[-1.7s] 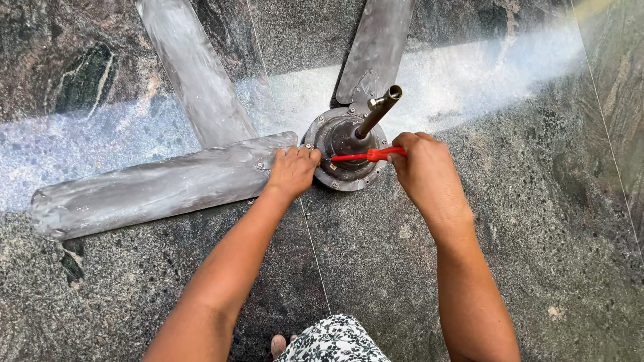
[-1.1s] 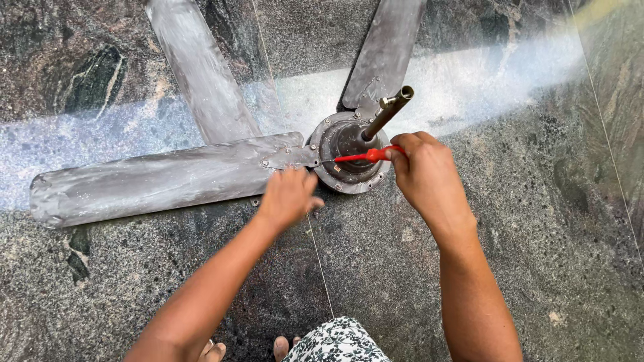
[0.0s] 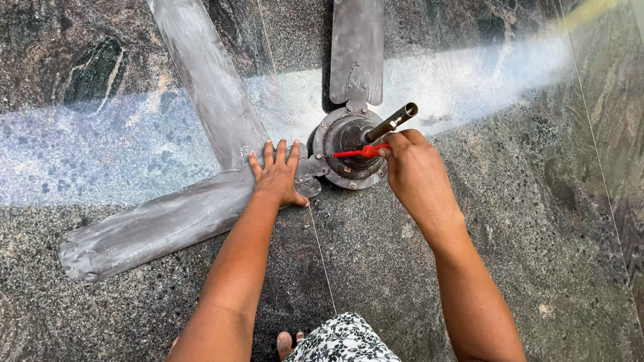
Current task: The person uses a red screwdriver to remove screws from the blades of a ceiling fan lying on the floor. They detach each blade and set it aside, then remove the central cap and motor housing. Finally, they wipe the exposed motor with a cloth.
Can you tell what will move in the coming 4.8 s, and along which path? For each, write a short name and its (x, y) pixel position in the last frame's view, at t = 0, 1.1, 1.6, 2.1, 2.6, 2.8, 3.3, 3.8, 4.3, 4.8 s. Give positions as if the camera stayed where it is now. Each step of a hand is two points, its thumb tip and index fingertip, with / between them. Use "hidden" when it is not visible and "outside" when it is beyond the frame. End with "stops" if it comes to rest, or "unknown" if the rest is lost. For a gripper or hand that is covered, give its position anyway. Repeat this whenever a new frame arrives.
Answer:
red screwdriver: (366, 152) (364, 154) (360, 155) (330, 158) (322, 158) (326, 160) (319, 157) (344, 142) (337, 149) (331, 156)
right hand: (387, 150)/(386, 142) (382, 150)/(387, 147) (374, 149)/(384, 149) (344, 166)/(349, 158) (339, 159)/(351, 157) (353, 167)/(368, 166) (338, 154)/(338, 154) (353, 134)/(354, 143) (345, 174)/(352, 163) (347, 153)/(355, 150)

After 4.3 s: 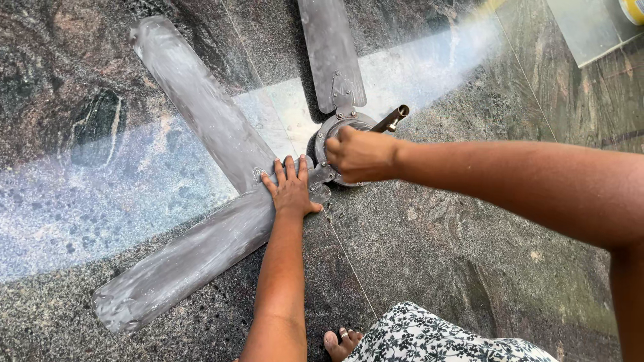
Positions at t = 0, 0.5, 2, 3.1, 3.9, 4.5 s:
red screwdriver: (344, 147) (340, 154) (335, 157) (376, 143) (383, 144) (384, 142)
right hand: (358, 167)/(363, 155) (355, 148)/(361, 145) (372, 155)/(346, 152) (406, 145)/(384, 137) (403, 151)/(389, 140) (404, 147)/(397, 139)

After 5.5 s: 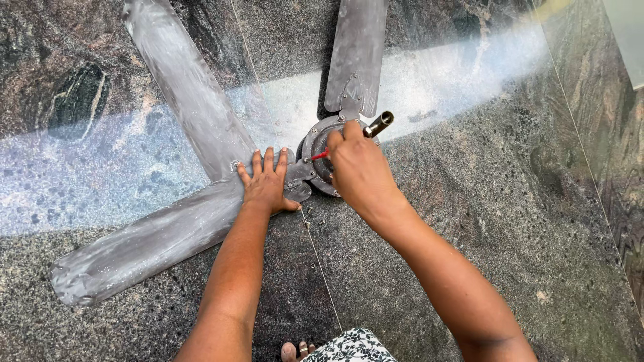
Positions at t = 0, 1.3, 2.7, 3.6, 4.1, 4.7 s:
red screwdriver: (322, 155) (314, 156) (317, 155) (322, 141) (318, 145) (317, 147)
right hand: (346, 164)/(341, 146) (321, 156)/(321, 141) (318, 140)/(336, 139) (331, 132)/(332, 97) (330, 142)/(333, 131) (337, 144)/(319, 122)

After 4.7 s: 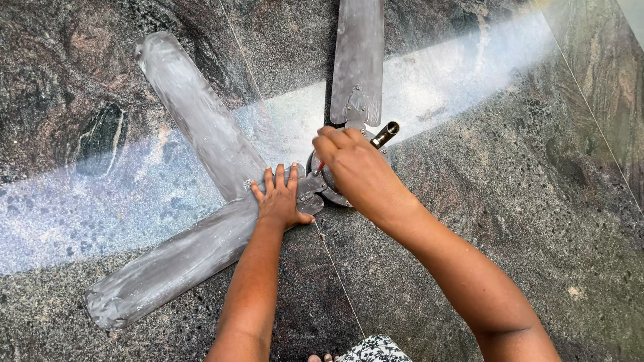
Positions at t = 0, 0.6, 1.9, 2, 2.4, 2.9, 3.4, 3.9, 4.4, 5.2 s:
red screwdriver: (322, 166) (328, 160) (340, 128) (340, 129) (340, 135) (341, 139) (347, 143) (367, 153) (393, 155) (485, 120)
grey fan blade: (195, 253) hidden (196, 252) (197, 253) (183, 277) (169, 260) (211, 128) stops
ceiling fan motor with downrod: (329, 175) (329, 175) (329, 175) (329, 175) (329, 175) (329, 175) (329, 175) (329, 175) (329, 175) (381, 163)
small metal screw: (290, 144) (290, 144) (290, 144) (290, 144) (290, 144) (290, 144) (290, 144) (309, 185) (323, 217) hidden
right hand: (341, 161)/(322, 141) (352, 171)/(341, 147) (348, 139)/(358, 124) (347, 139)/(357, 123) (349, 142)/(357, 128) (350, 141)/(358, 127) (358, 148)/(365, 135) (379, 162)/(387, 150) (427, 158)/(429, 152) (518, 148)/(502, 142)

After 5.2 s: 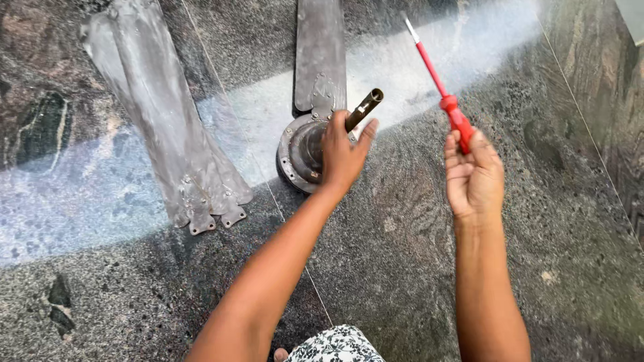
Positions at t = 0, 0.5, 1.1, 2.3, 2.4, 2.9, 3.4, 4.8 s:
red screwdriver: (448, 102) (415, 128) (406, 151) (377, 172) (375, 173) (374, 174) (366, 144) (341, 155)
ceiling fan motor with downrod: (314, 152) (322, 159) (320, 156) (288, 156) stops
left hand: (372, 125)/(352, 122) (370, 121)/(348, 133) (339, 145)/(343, 143) (312, 161)/(307, 135) (312, 162)/(306, 137) (310, 162)/(304, 138) (309, 164)/(303, 140) (314, 165)/(312, 137)
right hand: (479, 131)/(465, 124) (434, 150)/(422, 142) (399, 171)/(399, 167) (381, 174)/(389, 176) (379, 174)/(387, 180) (379, 173)/(384, 183) (370, 141)/(385, 152) (360, 162)/(359, 159)

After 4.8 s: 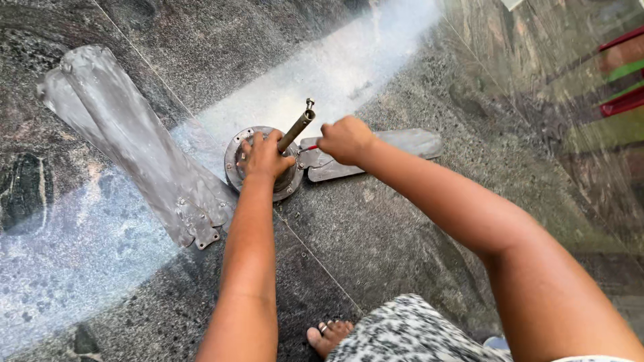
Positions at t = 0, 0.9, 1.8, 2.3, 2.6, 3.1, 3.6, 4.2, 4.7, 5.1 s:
red screwdriver: (314, 147) (306, 136) (313, 120) (315, 119) (316, 116) (317, 115) (318, 117) (310, 113) (317, 118) (318, 117)
left hand: (292, 164)/(283, 139) (283, 162)/(256, 137) stops
right hand: (332, 148)/(331, 145) (323, 121)/(326, 124) (315, 103)/(325, 99) (318, 106)/(319, 105) (323, 105)/(327, 93) (329, 102)/(323, 99) (336, 103)/(320, 89) (313, 86)/(324, 84) (329, 103)/(328, 101) (328, 97)/(325, 90)

